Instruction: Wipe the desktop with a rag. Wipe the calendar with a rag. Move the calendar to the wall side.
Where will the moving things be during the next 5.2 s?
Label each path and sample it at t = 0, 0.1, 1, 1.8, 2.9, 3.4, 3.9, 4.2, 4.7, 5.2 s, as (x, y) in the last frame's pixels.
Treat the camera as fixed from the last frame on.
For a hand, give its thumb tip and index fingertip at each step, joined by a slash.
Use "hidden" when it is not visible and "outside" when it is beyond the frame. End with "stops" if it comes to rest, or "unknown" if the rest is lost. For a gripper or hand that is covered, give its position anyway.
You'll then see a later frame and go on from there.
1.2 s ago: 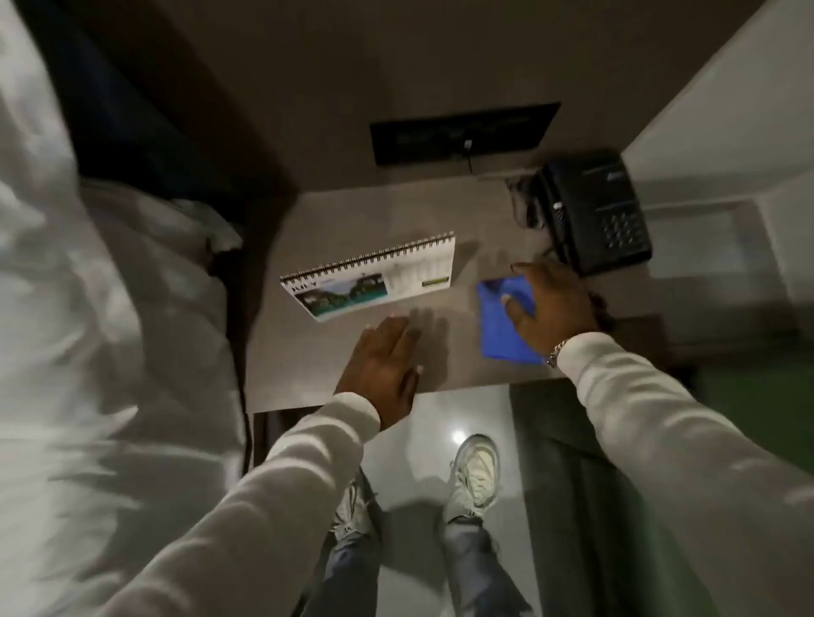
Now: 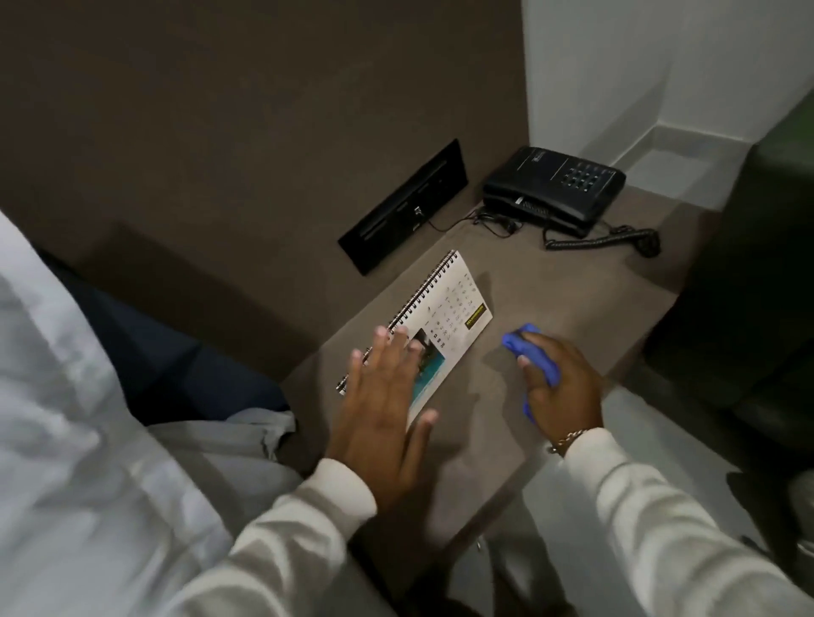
blue rag: (534, 363) (518, 365) (434, 350) (442, 303) (438, 358) (448, 326) (429, 321) (457, 313) (510, 341) (556, 290)
left hand: (431, 407)/(414, 341) (406, 378)/(385, 313) (416, 385)/(402, 299) (415, 382)/(407, 299) (415, 380)/(406, 298) (414, 378)/(401, 296) (414, 378)/(408, 296) (413, 379)/(401, 297) (405, 357)/(391, 306) (390, 345)/(348, 310)
right hand: (528, 363)/(514, 339) (510, 360)/(500, 332) (422, 384)/(423, 338) (435, 314)/(443, 279) (427, 363)/(442, 334) (441, 327)/(455, 301) (411, 331)/(427, 296) (454, 319)/(466, 294) (516, 346)/(511, 315) (519, 328)/(525, 288)

